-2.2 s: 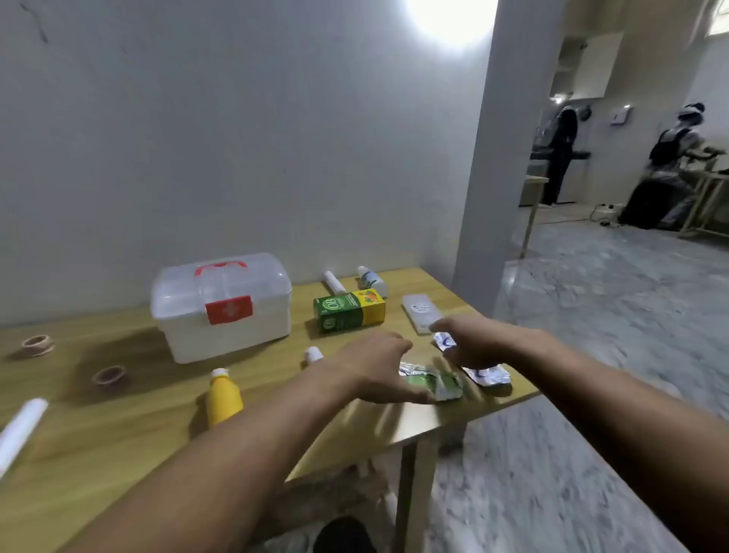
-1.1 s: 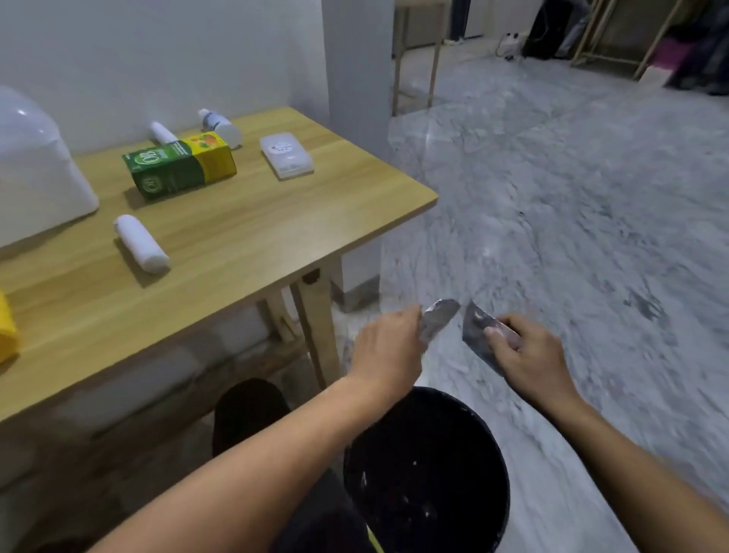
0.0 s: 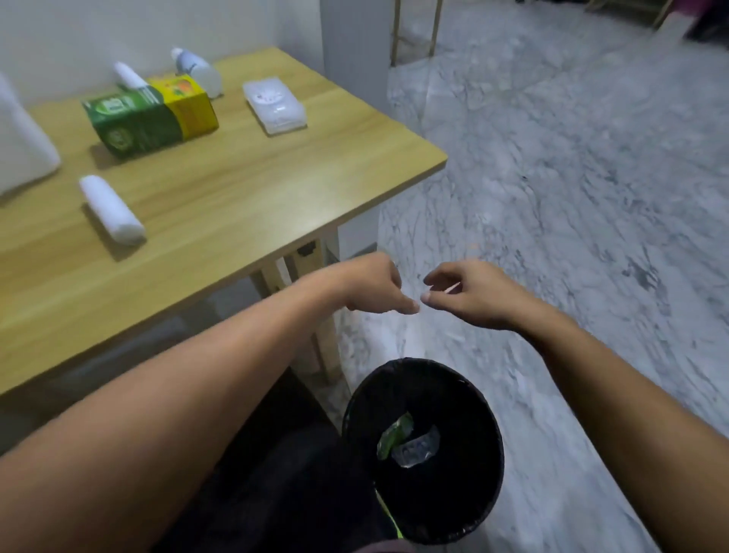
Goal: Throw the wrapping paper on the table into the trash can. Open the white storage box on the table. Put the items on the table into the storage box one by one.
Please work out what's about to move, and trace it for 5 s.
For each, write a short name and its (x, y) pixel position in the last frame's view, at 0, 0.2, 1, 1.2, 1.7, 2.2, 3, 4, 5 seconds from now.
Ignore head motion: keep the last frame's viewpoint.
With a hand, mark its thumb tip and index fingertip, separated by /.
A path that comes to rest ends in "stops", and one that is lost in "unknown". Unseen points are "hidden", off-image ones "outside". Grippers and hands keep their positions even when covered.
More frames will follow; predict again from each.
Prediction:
white first aid storage box: (18, 148) (18, 148) (18, 148) (18, 148) outside outside outside outside outside
green and yellow carton: (151, 115) (151, 115) (151, 115) (151, 115) (151, 115) (151, 115) (151, 115) (151, 115) (116, 91)
left hand: (423, 304)/(398, 300) (405, 231)/(384, 236) outside outside outside outside outside outside outside
right hand: (420, 293)/(423, 281) (391, 232)/(390, 211) outside outside outside outside outside outside (168, 100)/(159, 72)

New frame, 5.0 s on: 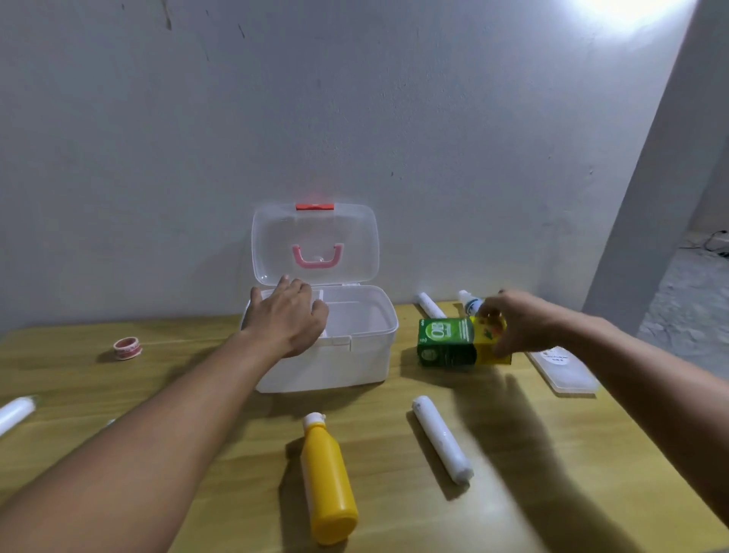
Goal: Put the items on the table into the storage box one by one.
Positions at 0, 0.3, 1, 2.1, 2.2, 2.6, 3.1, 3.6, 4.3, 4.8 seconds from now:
green and yellow carton: (464, 341) (407, 267) (335, 326) (346, 329) stops
flat translucent plastic case: (563, 368) (563, 368) (563, 368) (524, 331) (489, 303) (360, 303) (338, 319) stops
white bottle with green label: (472, 303) (472, 303) (472, 303) (472, 303) (472, 303) (472, 303) (472, 303) (474, 310) (476, 318) (442, 289)
left hand: (315, 300)/(304, 294) (300, 313)/(303, 309) (304, 312)/(307, 300) (432, 328)/(414, 291) (407, 307)/(392, 293) (295, 298)/(284, 305) (300, 313)/(283, 297) (298, 304)/(288, 301) (407, 311)/(391, 286) (339, 285)/(324, 291)
right hand: (494, 353)/(485, 327) (439, 279)/(429, 239) (350, 330)/(351, 322) (523, 357)/(529, 335) (493, 332)/(490, 304) (380, 301)/(370, 291) (342, 332)/(352, 307) (367, 297)/(372, 286) (470, 318)/(483, 310) (432, 286)/(442, 245)

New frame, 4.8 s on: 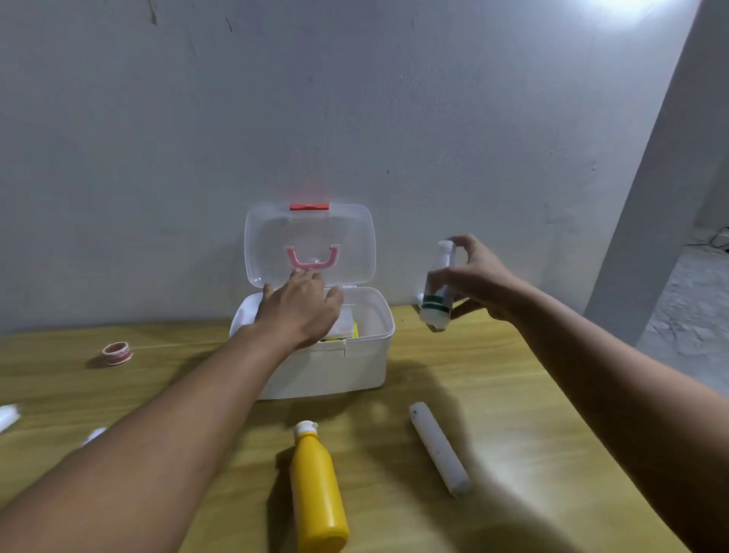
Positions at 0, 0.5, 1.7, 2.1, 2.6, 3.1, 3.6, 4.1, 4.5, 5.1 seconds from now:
white bottle with green label: (439, 291) (333, 321) stops
yellow bottle: (318, 491) (318, 491) (370, 296) (361, 311) (364, 321) stops
short white gauze roll: (420, 301) (420, 301) (420, 301) (420, 301) (421, 303) (422, 305) (433, 375) (431, 412) (431, 338) hidden
long white gauze roll: (440, 448) (440, 448) (440, 448) (440, 448) (440, 448) (440, 448) (440, 448) (444, 460) (414, 354) (359, 288)
left hand: (332, 287)/(317, 294) (288, 311)/(272, 304) (302, 306)/(304, 319) (309, 308)/(314, 295) (310, 309)/(313, 296) (310, 308)/(314, 291) (300, 303)/(301, 312) (330, 401)/(324, 343) (317, 411)/(317, 344) (304, 400)/(302, 327)
right hand: (428, 288)/(439, 245) (326, 301)/(337, 288) (366, 275)/(375, 248) (350, 293)/(355, 274) (360, 321)/(355, 306) (429, 322)/(427, 309) (439, 380)/(444, 381) (405, 436)/(406, 391) (394, 334)/(406, 276) (330, 301)/(349, 251)

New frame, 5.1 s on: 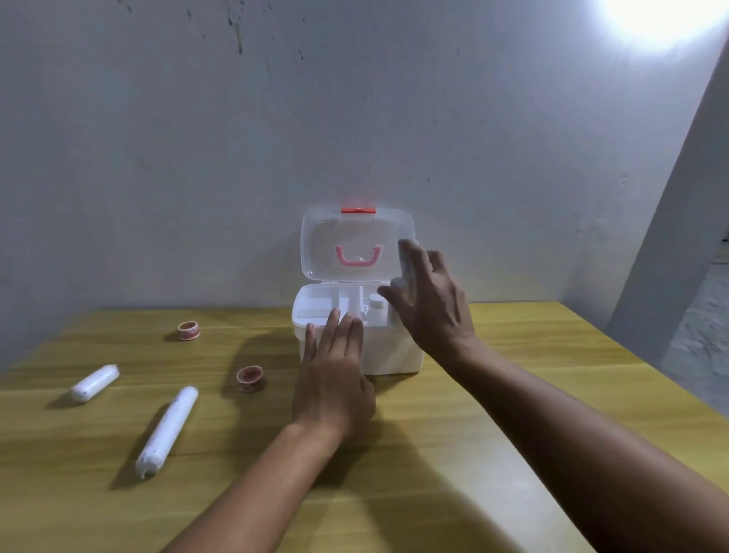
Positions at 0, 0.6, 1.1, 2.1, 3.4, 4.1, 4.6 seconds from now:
long white gauze roll: (408, 279) hidden hidden (411, 318) stops
long white gauze roll: (167, 431) (167, 431) (167, 431) (232, 358) (351, 309) stops
red and white tape roll: (251, 377) (251, 377) (251, 377) (255, 374) (327, 323) (323, 317) (323, 317)
left hand: (357, 373)/(356, 311) (357, 384)/(356, 320) (318, 362)/(295, 303) (249, 363)/(240, 353) (349, 274)/(339, 279) (197, 336)/(198, 326) (197, 333)/(196, 319)
right hand: (382, 289)/(402, 246) (390, 315)/(400, 307) (371, 339)/(358, 307) (355, 368)/(326, 321) (414, 374)/(397, 324) (365, 378)/(343, 323) (335, 368)/(339, 324)

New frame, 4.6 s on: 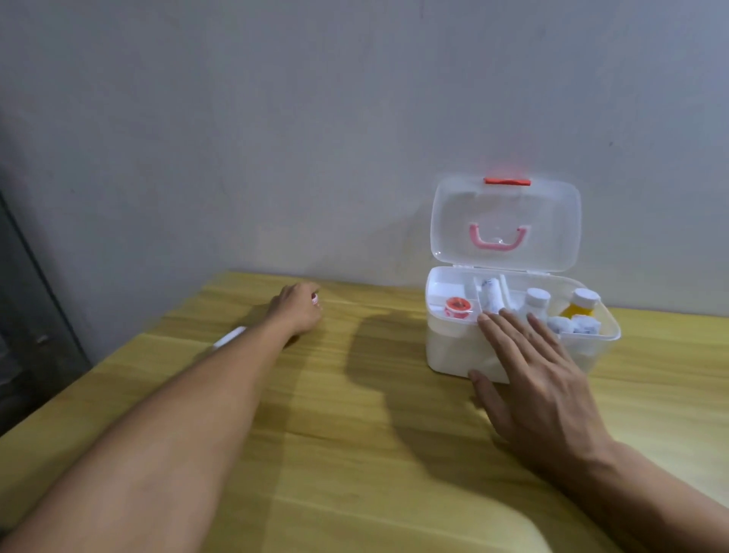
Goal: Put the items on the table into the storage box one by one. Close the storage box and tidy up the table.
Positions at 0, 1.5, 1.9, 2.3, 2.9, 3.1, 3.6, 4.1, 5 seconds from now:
short white gauze roll: (229, 337) (473, 266) (472, 277) stops
red and white tape roll: (314, 299) hidden hidden (455, 274) (449, 304) (449, 303) (451, 308) (454, 305) hidden
left hand: (318, 305)/(316, 290) (494, 274)/(479, 265) (483, 273)/(467, 259) (465, 278)/(456, 263) (448, 308)/(458, 292) (450, 311)/(451, 293) (454, 307)/(456, 300) (447, 291)/(453, 291) (491, 275)/(444, 253)
right hand: (479, 373)/(486, 320) (493, 385)/(487, 318) (489, 383)/(486, 318) (491, 384)/(487, 318) (490, 387)/(484, 318) (489, 385)/(483, 316) (492, 385)/(488, 316) (504, 381)/(495, 310) (546, 193)/(554, 166)

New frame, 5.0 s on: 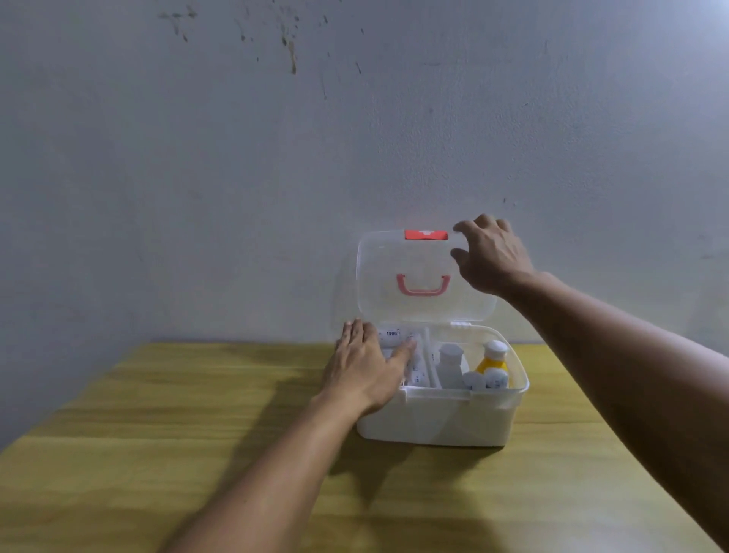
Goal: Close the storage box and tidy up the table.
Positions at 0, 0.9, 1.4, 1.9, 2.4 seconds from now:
white first aid storage box: (435, 385) (437, 383) (434, 385) (437, 383) (435, 370)
left hand: (408, 333)/(367, 311) (377, 339)/(379, 290) (382, 366)/(388, 320) (430, 401)/(405, 328) (405, 387)/(403, 316)
right hand: (454, 248)/(459, 222) (493, 357)/(496, 335) (473, 403)/(465, 341) (454, 410)/(470, 338) (472, 389)/(465, 319)

